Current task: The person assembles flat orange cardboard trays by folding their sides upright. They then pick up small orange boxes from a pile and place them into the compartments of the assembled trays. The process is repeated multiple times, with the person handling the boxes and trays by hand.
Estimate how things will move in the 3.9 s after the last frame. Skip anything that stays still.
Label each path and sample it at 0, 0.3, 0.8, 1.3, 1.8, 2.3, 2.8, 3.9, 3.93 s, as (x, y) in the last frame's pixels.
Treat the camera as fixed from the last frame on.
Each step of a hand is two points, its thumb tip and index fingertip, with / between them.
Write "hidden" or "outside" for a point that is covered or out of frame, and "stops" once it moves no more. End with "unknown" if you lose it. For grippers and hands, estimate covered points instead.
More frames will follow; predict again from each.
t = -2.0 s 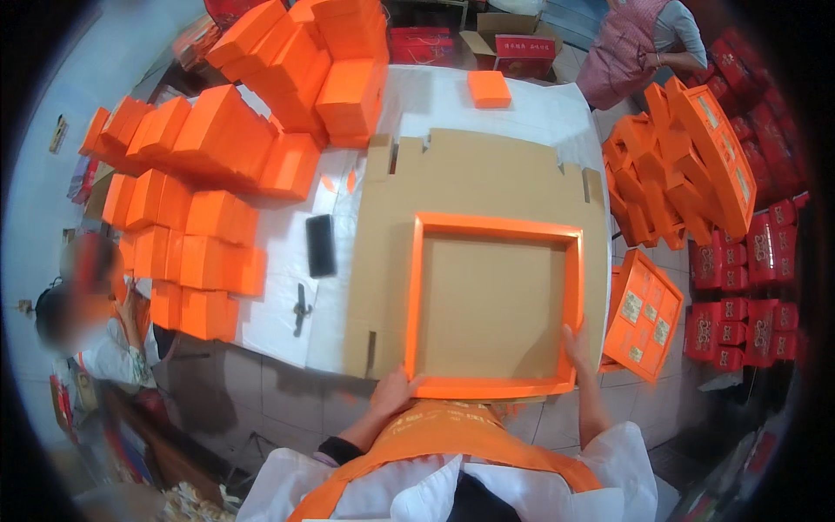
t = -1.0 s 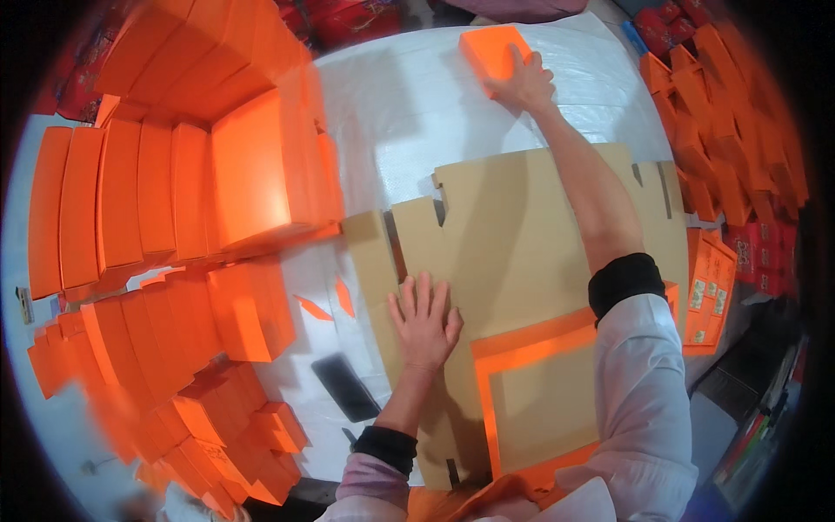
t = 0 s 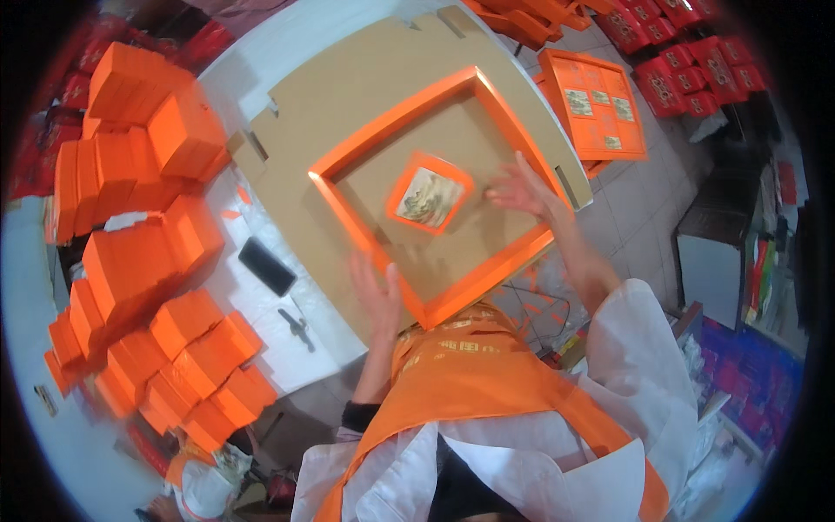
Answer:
square orange box with landscape picture: (429, 196) (429, 196) (479, 179) (494, 163) stops
oblong orange box with calligraphy and picture strip: hidden hidden hidden hidden (108, 270) (108, 270) (112, 275) (468, 274) (465, 263)
oblong orange box with calligraphy and picture strip: hidden hidden hidden hidden hidden (131, 304) (122, 302) (399, 258) (395, 254)
left hand: (391, 267)/(366, 251) (410, 283)/(372, 272) (404, 291)/(376, 284) (410, 294)/(387, 280) (216, 364)/(196, 363) (118, 326)/(126, 316) (131, 328)/(138, 311) (357, 255)/(376, 239) (350, 253)/(368, 236)
right hand: (510, 160)/(490, 174) (457, 207)/(458, 161) (456, 201)/(464, 159) (490, 162)/(512, 142) (247, 291)/(251, 271) (110, 259)/(134, 232) (119, 259)/(132, 250) (482, 223)/(447, 228) (475, 208)/(443, 218)

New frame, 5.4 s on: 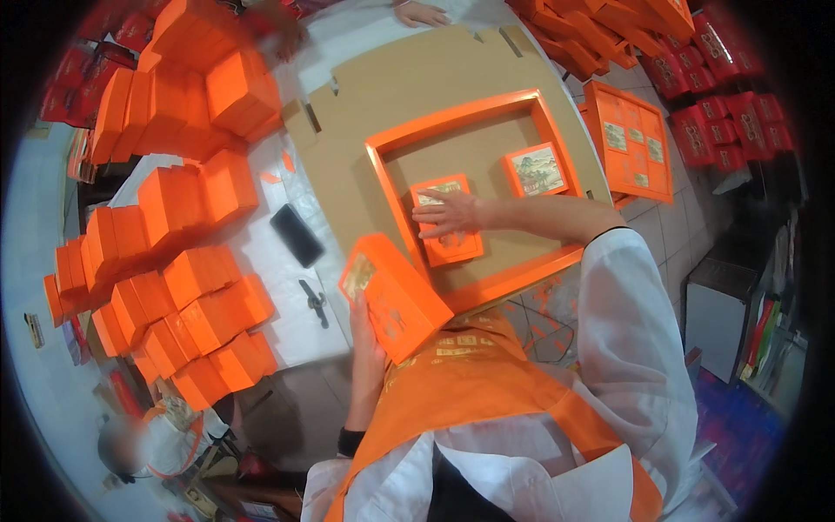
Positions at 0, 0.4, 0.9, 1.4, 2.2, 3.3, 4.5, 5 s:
oblong orange box with calligraphy and picture strip: (446, 219) (475, 226) (467, 161) stops
oblong orange box with calligraphy and picture strip: (393, 298) (393, 290) (436, 281) (491, 244) (489, 258) (502, 233) hidden hidden
plain-backed orange box: hidden hidden hidden hidden hidden hidden (169, 199) (149, 222)
left hand: (359, 292)/(371, 278) (363, 285)/(374, 273) (415, 265)/(406, 255) (478, 228)/(451, 219) (475, 264)/(463, 259) (480, 210)/(458, 195) (166, 228)/(172, 234) (116, 261)/(130, 258)
right hand: (462, 239)/(422, 237) (472, 253)/(460, 213) (483, 168)/(503, 145) (510, 247)/(512, 232) (535, 196)/(532, 183) (558, 180)/(571, 162) (173, 202)/(192, 188) (116, 210)/(131, 176)

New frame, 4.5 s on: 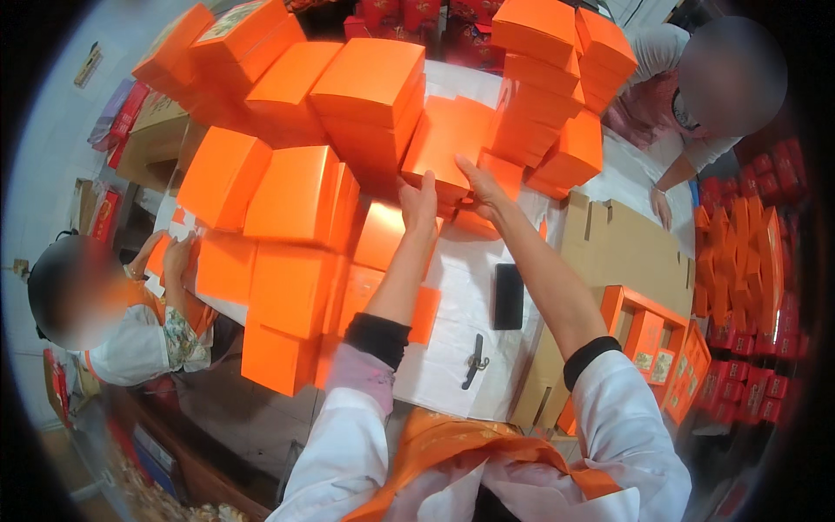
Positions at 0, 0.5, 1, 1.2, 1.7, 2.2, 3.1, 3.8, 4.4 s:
square orange box with landscape picture: (369, 78) (369, 78) (459, 113) (600, 263) (603, 405) (636, 378) (615, 355) stops
square orange box with landscape picture: (369, 128) (369, 128) (408, 143) (540, 257) (549, 423) (603, 395) (626, 402) (560, 319) (560, 319)
left hand: (428, 167)/(399, 170) (377, 129)/(356, 139) (430, 162)/(372, 146) (551, 307)/(512, 224) (563, 411)/(566, 396) (609, 389)/(601, 379) (581, 352)/(578, 331) (366, 404)/(349, 397) (236, 343)/(255, 332)
right hand: (459, 155)/(463, 159) (446, 90)/(461, 80) (507, 122)/(484, 113) (598, 260)/(576, 239) (620, 402)/(606, 388) (647, 409)/(645, 392) (635, 421)/(635, 406) (565, 354)/(556, 355) (377, 351)/(387, 335)

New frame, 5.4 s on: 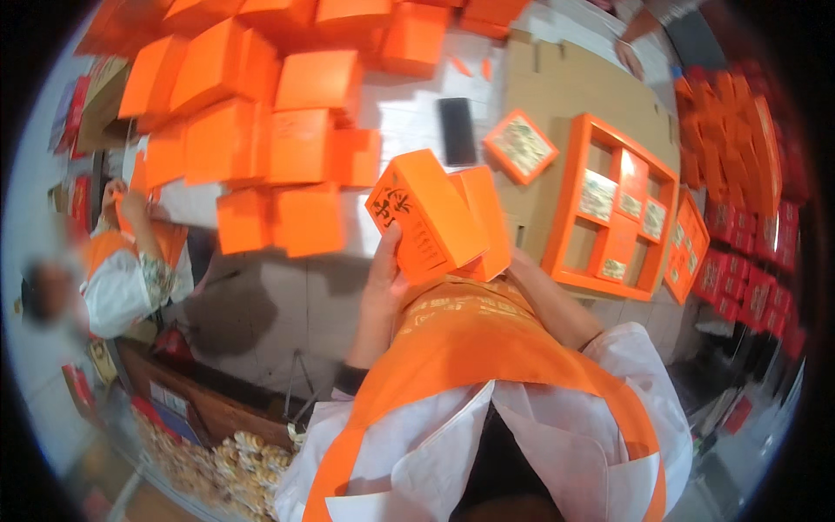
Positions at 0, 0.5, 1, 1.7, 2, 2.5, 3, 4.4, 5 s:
square orange box with landscape picture: (654, 218) (654, 218) (654, 218) (654, 218) (654, 218) (649, 219) (641, 247) (632, 245) (638, 249)
square orange box with calligraphy: (483, 222) (662, 264) (671, 279) (673, 271) (673, 279) stops
square orange box with calligraphy: (423, 215) (573, 219) (584, 240) (586, 258) (586, 258) (587, 257) (616, 227) (646, 208) (644, 213)
left hand: (390, 220)/(414, 209) (569, 211)/(565, 202) (585, 233)/(577, 225) (589, 252)/(579, 243) (591, 256)/(580, 244) (587, 254)/(576, 240) (623, 223)/(608, 205) (641, 220)/(629, 203) (641, 214)/(627, 214)
right hand: (467, 197)/(439, 203) (615, 262)/(615, 238) (633, 271)/(626, 268) (630, 267)/(620, 269) (628, 272)/(619, 272) (656, 204)/(653, 200) (661, 213)/(650, 206) (644, 226)/(638, 230) (658, 238)/(653, 236)

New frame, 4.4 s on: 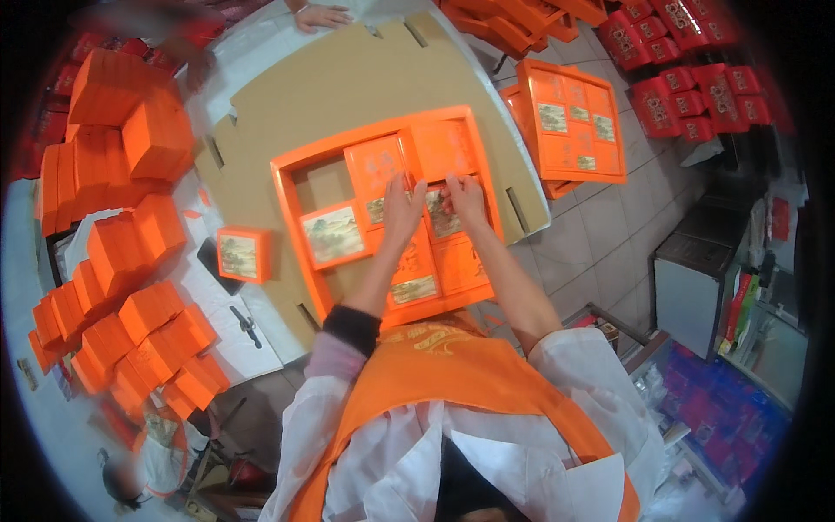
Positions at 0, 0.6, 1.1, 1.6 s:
left hand: (423, 182)/(403, 173) (427, 171)/(417, 182) (426, 171)/(413, 161) (396, 202)/(375, 178)
right hand: (452, 174)/(452, 182) (485, 168)/(488, 164) (476, 175)/(487, 156) (475, 176)/(480, 153)

